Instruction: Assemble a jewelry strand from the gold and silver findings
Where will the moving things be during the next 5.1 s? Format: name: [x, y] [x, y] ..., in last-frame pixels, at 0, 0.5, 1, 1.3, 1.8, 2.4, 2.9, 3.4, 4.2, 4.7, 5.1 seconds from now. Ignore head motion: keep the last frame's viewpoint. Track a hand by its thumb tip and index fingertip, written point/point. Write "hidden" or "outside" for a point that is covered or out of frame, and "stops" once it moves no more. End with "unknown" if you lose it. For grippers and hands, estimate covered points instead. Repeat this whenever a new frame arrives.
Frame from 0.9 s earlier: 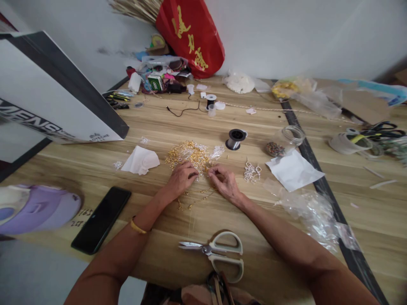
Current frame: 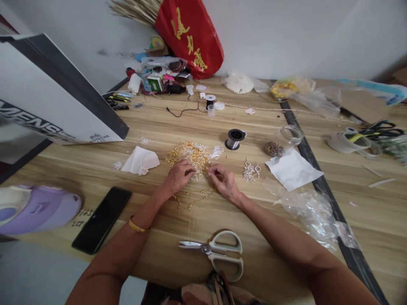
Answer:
left hand: [195, 172]/[197, 173] [193, 175]/[196, 176] [196, 174]/[197, 176] [196, 173]/[198, 175] [195, 173]/[196, 176] [198, 172]/[200, 172] [199, 172]/[201, 172] [200, 172]/[203, 173] [202, 168]/[200, 169] [206, 173]/[204, 174] [207, 174]/[205, 175]

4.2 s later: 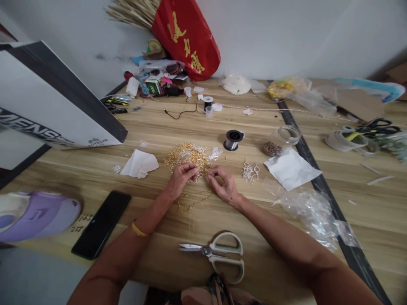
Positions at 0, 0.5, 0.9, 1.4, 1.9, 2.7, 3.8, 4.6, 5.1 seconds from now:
left hand: [201, 170]/[199, 171] [205, 175]/[203, 176] stops

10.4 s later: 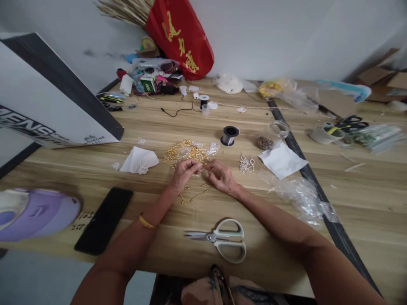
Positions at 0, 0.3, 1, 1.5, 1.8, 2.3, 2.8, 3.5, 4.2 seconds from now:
gold beaded jewelry strand: [198, 193] [199, 193] [195, 194] [196, 195] [200, 193] [200, 190] [202, 188] [206, 187] [205, 188]
left hand: [202, 166]/[200, 170] [201, 165]/[200, 168] [201, 165]/[200, 169] [205, 166]/[202, 168] [208, 168]/[205, 171] [208, 175]/[208, 175] [208, 178]/[208, 179] [200, 163]/[202, 164] [210, 161]/[209, 164]
right hand: [210, 173]/[206, 171] [214, 162]/[212, 163] [202, 166]/[202, 164] [206, 176]/[202, 169] [212, 171]/[211, 173] [212, 155]/[212, 157] [214, 160]/[213, 161] [217, 158]/[217, 160] [212, 164]/[211, 167]

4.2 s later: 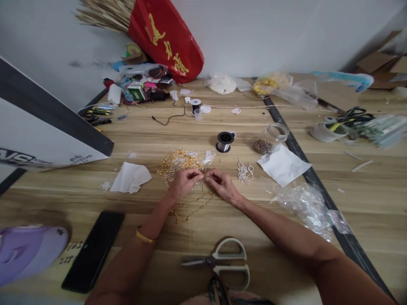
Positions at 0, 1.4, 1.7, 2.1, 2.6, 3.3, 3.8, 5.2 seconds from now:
left hand: [204, 177]/[203, 178] [199, 179]/[201, 179] [199, 177]/[199, 178] [196, 177]/[198, 179] [199, 177]/[199, 180] [194, 174]/[195, 175] [195, 176]/[196, 177] [202, 176]/[203, 177]

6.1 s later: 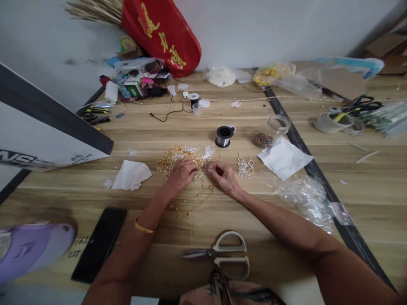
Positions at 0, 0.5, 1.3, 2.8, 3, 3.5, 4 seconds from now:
right hand: [209, 170]/[209, 173] [209, 170]/[210, 172] [209, 170]/[210, 172] [208, 169]/[210, 172] [209, 168]/[211, 172] [207, 172]/[209, 174] [216, 162]/[217, 165]

